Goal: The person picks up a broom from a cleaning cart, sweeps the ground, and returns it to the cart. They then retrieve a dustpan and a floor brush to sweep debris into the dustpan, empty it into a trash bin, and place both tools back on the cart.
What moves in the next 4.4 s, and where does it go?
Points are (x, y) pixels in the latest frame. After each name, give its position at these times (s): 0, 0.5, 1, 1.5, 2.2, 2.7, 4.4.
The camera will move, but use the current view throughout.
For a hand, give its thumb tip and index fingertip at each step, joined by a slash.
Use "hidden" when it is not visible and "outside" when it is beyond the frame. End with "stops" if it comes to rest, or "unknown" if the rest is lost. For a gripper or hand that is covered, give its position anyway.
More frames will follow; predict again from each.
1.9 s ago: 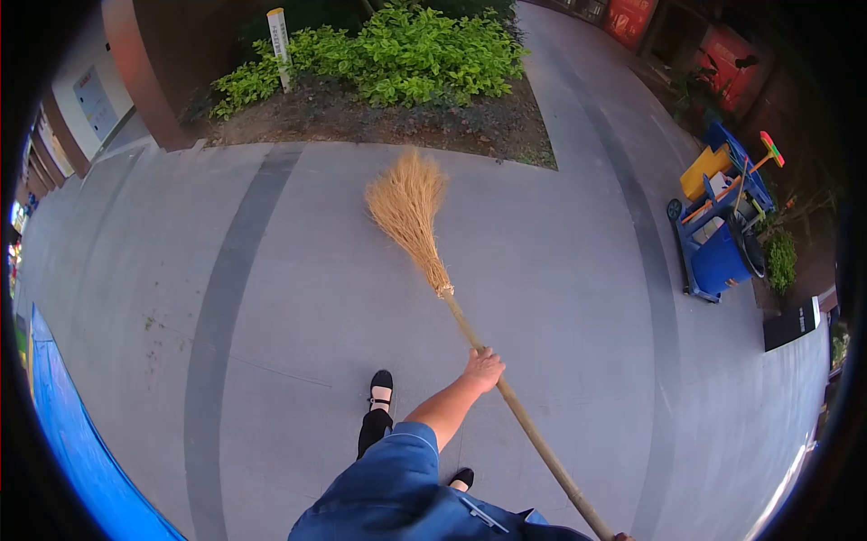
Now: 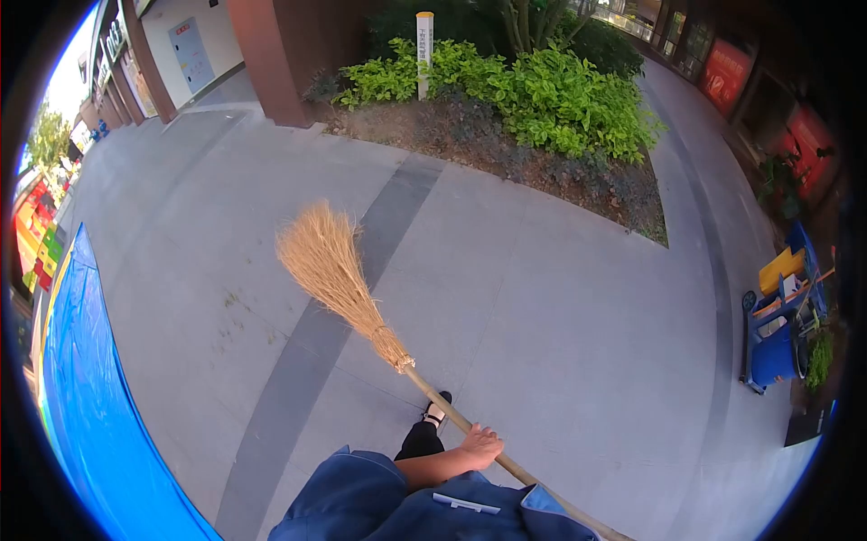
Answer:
straw broom with bamboo handle: hidden hidden hidden (490, 167) (433, 172) (398, 127) (428, 297)

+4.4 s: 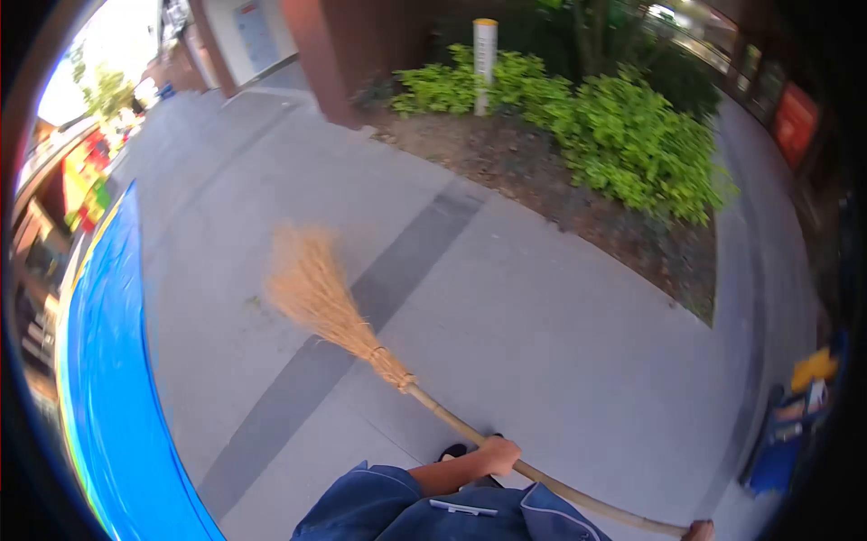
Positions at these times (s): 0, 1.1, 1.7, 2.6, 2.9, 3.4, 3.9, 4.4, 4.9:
straw broom with bamboo handle: (408, 385) (652, 468) (735, 424) (778, 358) (794, 358) (803, 367) (800, 378) stops
left hand: (506, 466)/(506, 462) (696, 495)/(694, 488) (759, 443)/(758, 438) (806, 370)/(804, 367) (823, 361)/(822, 358) unknown

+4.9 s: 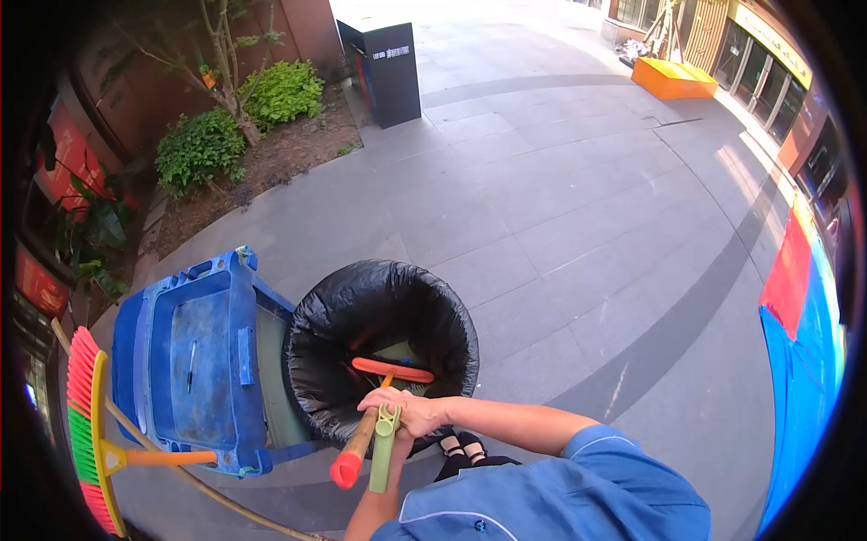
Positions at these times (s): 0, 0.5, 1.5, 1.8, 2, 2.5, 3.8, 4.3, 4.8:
green long-handled dustpan: (393, 385) (367, 397) (398, 363) (392, 313) (390, 289) (406, 277) outside outside (710, 528)
orange floor brush with wooden handle: (373, 410) (375, 385) (475, 284) (470, 297) (473, 294) (490, 278) (514, 372) (510, 387) (627, 443)
left hand: (405, 410)/(400, 402) (409, 409)/(403, 407) (334, 376)/(322, 371) (365, 312)/(361, 292) (361, 262)/(363, 242) (216, 225)/(189, 189) unknown
right hand: (396, 431)/(361, 410) (342, 391)/(355, 395) (557, 231)/(562, 240) (539, 264)/(544, 271) (550, 254)/(555, 262) (557, 237)/(561, 248) (628, 328)/(641, 343) (582, 369)/(580, 373) (722, 389)/(692, 404)

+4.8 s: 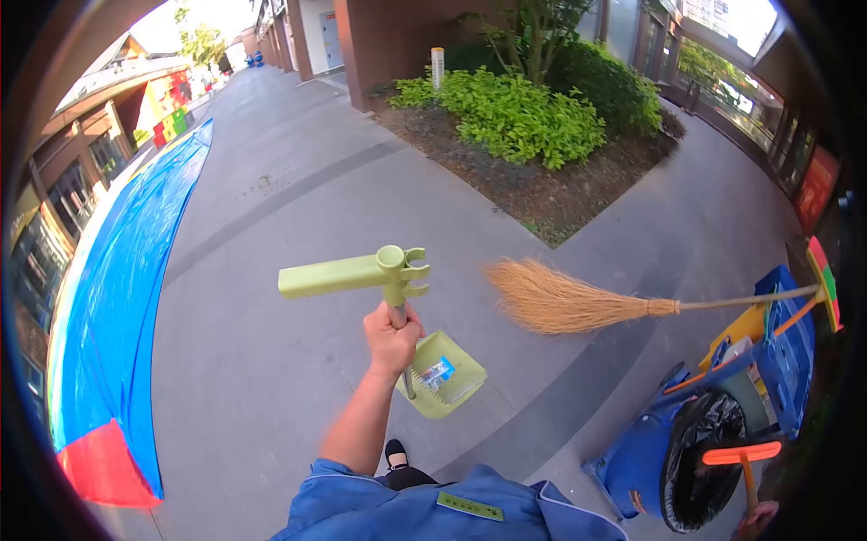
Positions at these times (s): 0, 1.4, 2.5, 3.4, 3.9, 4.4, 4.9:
green long-handled dustpan: (417, 383) (219, 284) (206, 186) (214, 160) (219, 159) (218, 162) (214, 164)
orange floor brush with wooden handle: (749, 480) (346, 229) (293, 175) (257, 132) (267, 136) (252, 144) (231, 161)
left hand: (408, 324)/(408, 324) (179, 292)/(175, 288) (189, 190)/(187, 191) (201, 164)/(199, 164) stops

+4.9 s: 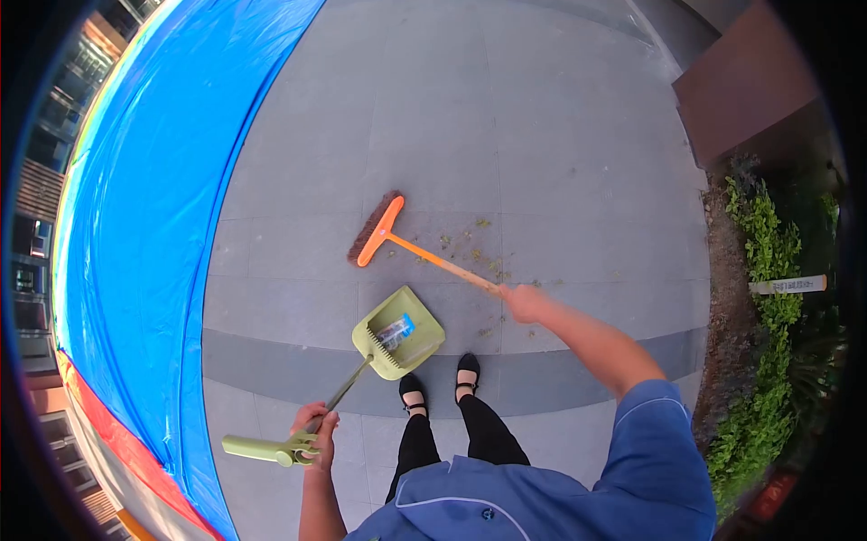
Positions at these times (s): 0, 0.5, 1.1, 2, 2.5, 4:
green long-handled dustpan: (373, 356) (368, 358) (400, 331) (417, 367) (386, 380) (334, 392)
orange floor brush with wooden handle: (433, 258) (555, 314) (597, 204) (656, 321) (523, 416) (484, 440)
left hand: (333, 415)/(326, 412) (333, 415)/(324, 412) (346, 412)/(335, 408) (354, 430)/(345, 425) (388, 416)/(380, 410) (294, 416)/(286, 409)
right hand: (513, 304)/(506, 291) (636, 392)/(632, 374) (608, 252)/(606, 250) (652, 382)/(650, 380) (503, 495)/(512, 482) (488, 538)/(498, 515)

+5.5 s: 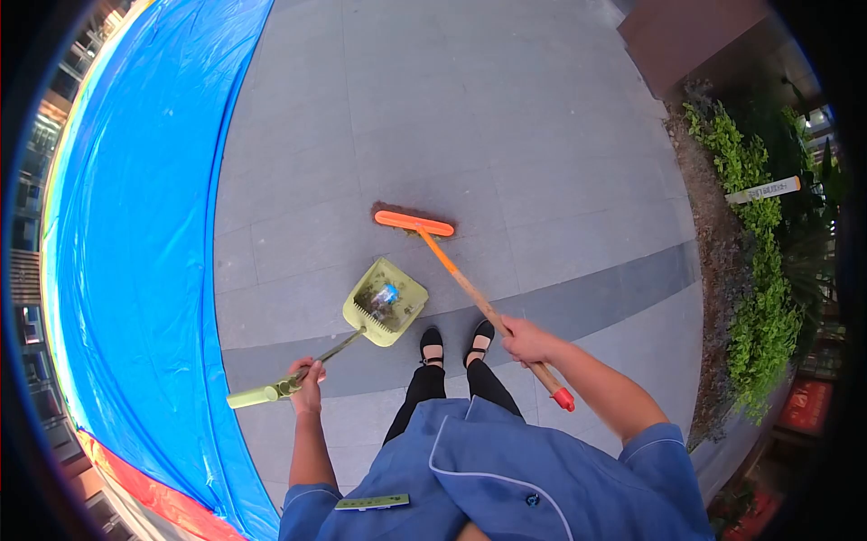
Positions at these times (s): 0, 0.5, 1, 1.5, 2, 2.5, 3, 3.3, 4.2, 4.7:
green long-handled dustpan: (366, 326) (354, 325) (363, 331) (399, 369) (569, 415) (682, 465) outside outside outside hidden
orange floor brush with wooden handle: (454, 270) (442, 318) (410, 342) (492, 413) (603, 467) (663, 523) outside outside outside outside
left hand: (318, 363)/(312, 361) (315, 364)/(310, 362) (317, 358)/(311, 356) (338, 384)/(332, 382) (531, 409)/(528, 406) (708, 437)/(709, 435) (698, 519)/(698, 517) outside unknown
right hand: (504, 343)/(501, 336) (533, 402)/(520, 379) (493, 403)/(481, 386) (532, 495)/(528, 472) outside/(573, 524) outside outside outside outside outside

